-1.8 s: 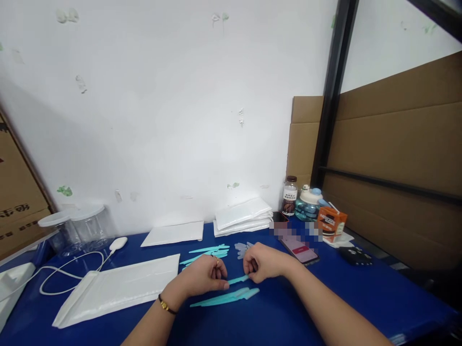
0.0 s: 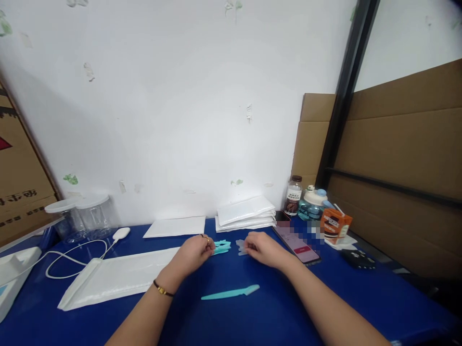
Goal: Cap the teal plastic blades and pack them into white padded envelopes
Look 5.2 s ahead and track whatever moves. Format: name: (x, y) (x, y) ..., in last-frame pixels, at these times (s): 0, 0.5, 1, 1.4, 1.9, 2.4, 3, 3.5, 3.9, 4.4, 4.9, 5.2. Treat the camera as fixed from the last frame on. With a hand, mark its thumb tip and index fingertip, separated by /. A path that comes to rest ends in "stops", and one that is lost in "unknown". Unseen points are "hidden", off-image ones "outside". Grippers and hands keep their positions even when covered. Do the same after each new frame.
teal plastic blade: (231, 293) (228, 291) (222, 267) (216, 258) (216, 261) (216, 262) (225, 275) (223, 287) stops
teal plastic blade: hidden hidden hidden hidden hidden hidden hidden (207, 252) (212, 247) (213, 250) (214, 253) (216, 256)
clear plastic blade cap: (254, 287) (250, 284) (247, 261) (256, 243) hidden hidden hidden hidden hidden hidden hidden hidden
clear plastic blade cap: hidden hidden hidden hidden (245, 250) (242, 255) (242, 272) (246, 287) stops
clear plastic blade cap: hidden hidden hidden hidden (243, 262) (243, 262) (241, 262) (239, 263) (242, 250) (239, 243) (239, 244) (237, 249)
left hand: (212, 253)/(214, 255) (228, 290)/(227, 277) (220, 265)/(220, 270) (219, 259)/(217, 262) (220, 261)/(219, 265) (220, 262)/(219, 266) (225, 279)/(224, 279) (205, 256)/(206, 254) (213, 247)/(213, 252) (221, 254)/(213, 261) (220, 259)/(214, 265) (222, 261)/(216, 266)
right hand: (246, 251)/(245, 253) (255, 293)/(249, 285) (252, 259)/(252, 261) (258, 243)/(256, 245) (246, 253)/(248, 254) (244, 257)/(245, 258) (243, 278)/(242, 275) (246, 261)/(241, 264) (249, 253)/(245, 254) (245, 244)/(243, 244) (245, 246)/(243, 245) (242, 250)/(239, 249)

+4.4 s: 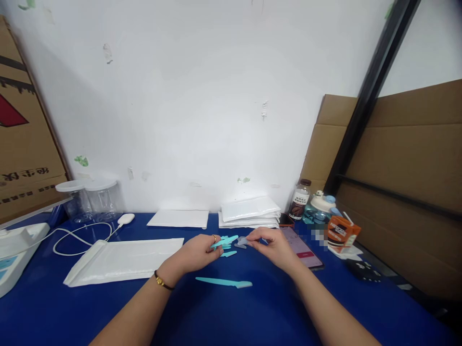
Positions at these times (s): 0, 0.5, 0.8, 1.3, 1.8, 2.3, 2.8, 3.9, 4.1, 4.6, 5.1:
teal plastic blade: (217, 244) (219, 248) (220, 251) (225, 273) stops
clear plastic blade cap: (244, 240) (244, 241) (242, 246) (245, 276) stops
clear plastic blade cap: hidden hidden hidden hidden (244, 251) (239, 254) (238, 254) (241, 260) stops
clear plastic blade cap: hidden hidden hidden hidden hidden hidden hidden (253, 245) (252, 243) (242, 240) (237, 245)
left hand: (225, 249)/(216, 256) (224, 254)/(216, 259) (225, 257)/(219, 261) (219, 257)/(220, 254) (210, 255)/(214, 257) (213, 254)/(218, 257) (212, 254)/(218, 257) (209, 248)/(212, 244) (206, 245)/(206, 245) (209, 242)/(208, 243) (214, 243)/(214, 244)
right hand: (250, 242)/(248, 242) (250, 244)/(248, 242) (247, 248)/(244, 246) (246, 262)/(246, 260) (248, 251)/(246, 256) (245, 252)/(242, 257) (247, 253)/(244, 257) (255, 242)/(251, 246) (251, 240)/(250, 242) (246, 243)/(247, 243) (239, 246)/(239, 247)

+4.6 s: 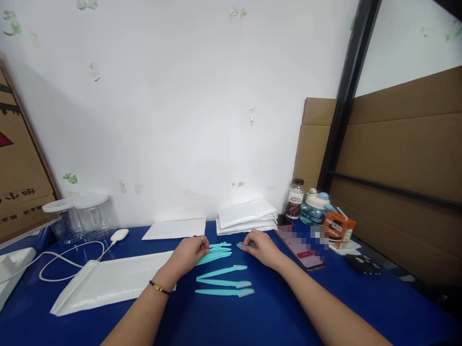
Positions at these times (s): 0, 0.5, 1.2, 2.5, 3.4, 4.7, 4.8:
teal plastic blade: (209, 257) (214, 255) (220, 278) stops
teal plastic blade: hidden hidden (210, 256) (217, 256) (225, 273) stops
teal plastic blade: hidden hidden hidden hidden (211, 260) (221, 267) (221, 267)
clear plastic blade cap: (242, 246) (236, 252) (241, 279) (241, 279) (241, 279) hidden hidden
clear plastic blade cap: hidden hidden (251, 249) (236, 255) (245, 276) stops
clear plastic blade cap: hidden hidden hidden hidden (249, 250) (240, 264) (240, 264)
clear plastic blade cap: hidden hidden (242, 244) (242, 244) (242, 244) (240, 250) (238, 255)
left hand: (207, 251)/(206, 252) (213, 252)/(212, 253) (207, 255)/(206, 255) (216, 257)/(215, 257) (207, 260)/(208, 263) (208, 256)/(208, 258) (209, 256)/(209, 258)
right hand: (245, 248)/(246, 249) (238, 252)/(238, 253) (253, 249)/(254, 249) (238, 258)/(238, 258) (254, 251)/(254, 251) (244, 248)/(242, 252) (242, 251)/(240, 255)

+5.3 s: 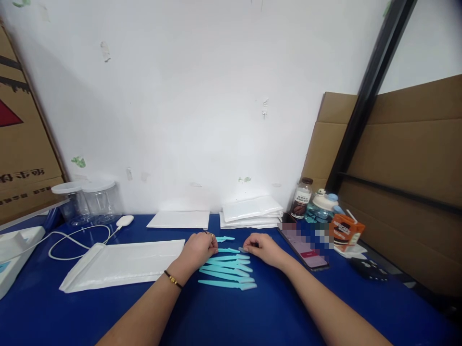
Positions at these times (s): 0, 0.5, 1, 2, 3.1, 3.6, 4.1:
teal plastic blade: hidden (212, 241) (211, 242) (222, 242) (229, 250) (229, 250) hidden
teal plastic blade: (220, 238) (220, 238) (220, 238) hidden (218, 236) (224, 243) (227, 249)
clear plastic blade cap: hidden (263, 239) (253, 240) (243, 242) (248, 251) (248, 251) hidden
clear plastic blade cap: hidden (271, 240) hidden hidden (253, 231) (244, 237) (244, 248)
left hand: (216, 250)/(215, 252) (211, 236)/(212, 232) (209, 240)/(211, 238) (218, 241)/(218, 242) (216, 233)/(215, 239) (224, 239)/(218, 246) (231, 254)/(228, 246)
right hand: (246, 248)/(245, 251) (267, 228)/(265, 231) (258, 242)/(256, 243) (245, 242)/(245, 245) (256, 234)/(252, 234) (249, 238)/(241, 237) (245, 248)/(240, 250)

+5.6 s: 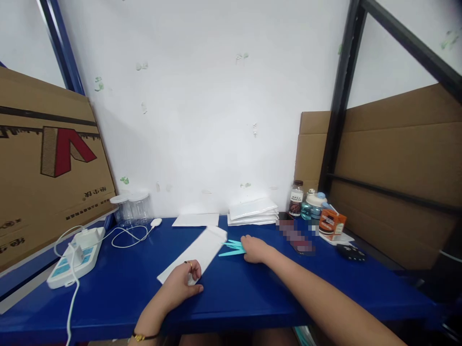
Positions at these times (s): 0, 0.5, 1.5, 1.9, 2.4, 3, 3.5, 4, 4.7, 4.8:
white padded envelope: (195, 255) (195, 255) (195, 255) (195, 255) (200, 255) (224, 253) (229, 243) (220, 245) (213, 281) (213, 268)
bunch of capped teal blades: (235, 248) (239, 257) (241, 245) (266, 257) (273, 240) (271, 222) (242, 206) hidden hidden hidden
left hand: (199, 286)/(199, 279) (240, 275)/(232, 237) (252, 254)/(244, 267) (263, 297)/(257, 286) (214, 266)/(210, 236) (230, 257)/(232, 235) (238, 240)/(225, 222) (234, 239)/(211, 216) (231, 244)/(236, 251) (229, 241)/(238, 246)
right hand: (248, 256)/(243, 246) (249, 251)/(242, 248) (238, 242)/(236, 221) (259, 247)/(263, 262) (270, 221)/(266, 226) (270, 207)/(263, 213) (227, 208)/(227, 202) (222, 213)/(221, 200) (238, 243)/(230, 241) (240, 225)/(237, 230)

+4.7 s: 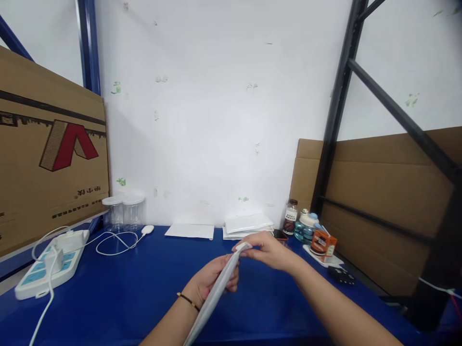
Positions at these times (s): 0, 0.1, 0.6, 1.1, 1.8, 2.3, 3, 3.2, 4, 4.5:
white padded envelope: (215, 293) (214, 280) (246, 219) stops
white padded envelope: (191, 231) (191, 231) (191, 231) (189, 228) (208, 237) (216, 236) (209, 234) (206, 233) (207, 231) (199, 236)
left hand: (232, 256)/(236, 264) (230, 252)/(238, 259) (202, 234)/(206, 237) (192, 237)/(193, 241) (195, 225)/(211, 220) (199, 223)/(213, 216) (197, 222)/(200, 212) (191, 222)/(194, 213) (198, 216)/(198, 210) (189, 222)/(192, 216)
right hand: (243, 254)/(235, 252) (244, 236)/(239, 241) (259, 210)/(259, 209) (205, 236)/(204, 232) (232, 250)/(222, 242) (240, 247)/(232, 237) (235, 250)/(231, 236) (236, 247)/(232, 237) (233, 242)/(233, 248) (220, 261)/(222, 251)

